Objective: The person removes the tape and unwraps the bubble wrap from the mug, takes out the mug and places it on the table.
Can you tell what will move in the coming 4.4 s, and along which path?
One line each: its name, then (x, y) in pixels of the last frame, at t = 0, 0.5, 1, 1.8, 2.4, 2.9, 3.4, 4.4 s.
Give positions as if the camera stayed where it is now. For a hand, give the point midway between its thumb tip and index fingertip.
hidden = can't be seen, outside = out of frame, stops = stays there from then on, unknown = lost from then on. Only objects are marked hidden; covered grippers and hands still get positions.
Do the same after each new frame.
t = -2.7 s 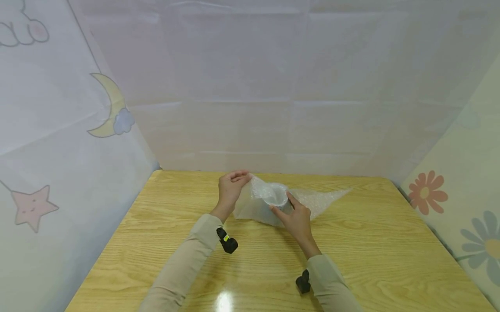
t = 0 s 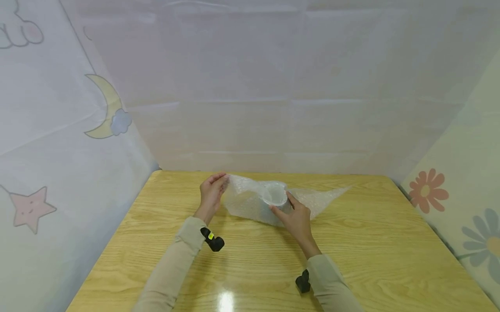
left hand: (231, 175) (231, 171) (238, 169) (264, 182) (264, 188) (265, 188) (264, 187) (261, 178)

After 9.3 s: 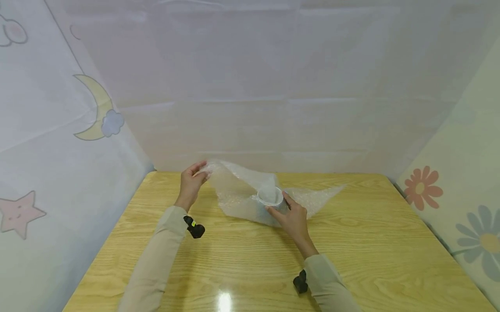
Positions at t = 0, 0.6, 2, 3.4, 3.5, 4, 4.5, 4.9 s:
left hand: (211, 168) (209, 173) (225, 175) (250, 195) (253, 197) (258, 199) (258, 206) (259, 210)
right hand: (281, 200) (281, 200) (281, 200) (289, 193) stops

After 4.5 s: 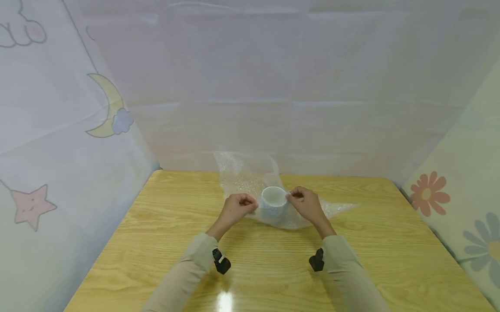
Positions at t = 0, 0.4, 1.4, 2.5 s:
left hand: (263, 206) (263, 210) (265, 218) (264, 220)
right hand: (293, 197) (294, 197) (296, 198) (303, 204)

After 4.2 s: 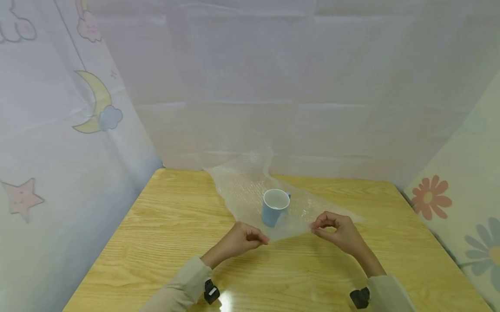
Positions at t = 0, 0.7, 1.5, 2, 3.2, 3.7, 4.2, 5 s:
clear bubble wrap sheet: (270, 201) (274, 206) (276, 209) stops
left hand: (271, 246) (265, 256) (268, 256) (273, 263) (266, 243) (250, 224) (248, 226) (247, 231)
right hand: (320, 231) (319, 248) (318, 256) (317, 260) (314, 243) (319, 213) (324, 202) (326, 201)

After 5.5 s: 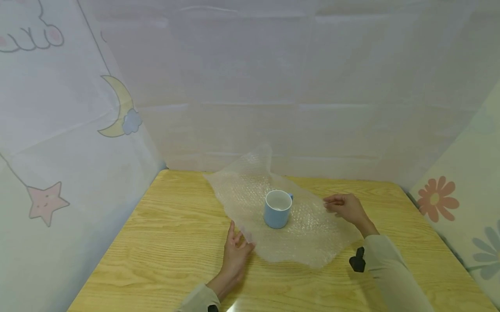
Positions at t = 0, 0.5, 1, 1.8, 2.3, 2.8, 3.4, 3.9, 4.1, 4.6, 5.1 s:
clear bubble wrap sheet: (278, 211) (279, 212) (280, 215) (281, 215) (281, 216) (281, 218) (282, 222) (282, 224) stops
left hand: (248, 234) (245, 234) (247, 234) (247, 234) (244, 232) (241, 231) (238, 229) (237, 228) (237, 228) stops
right hand: (331, 204) (334, 209) (334, 215) (335, 216) (337, 220) (338, 227) (339, 238) (338, 244) stops

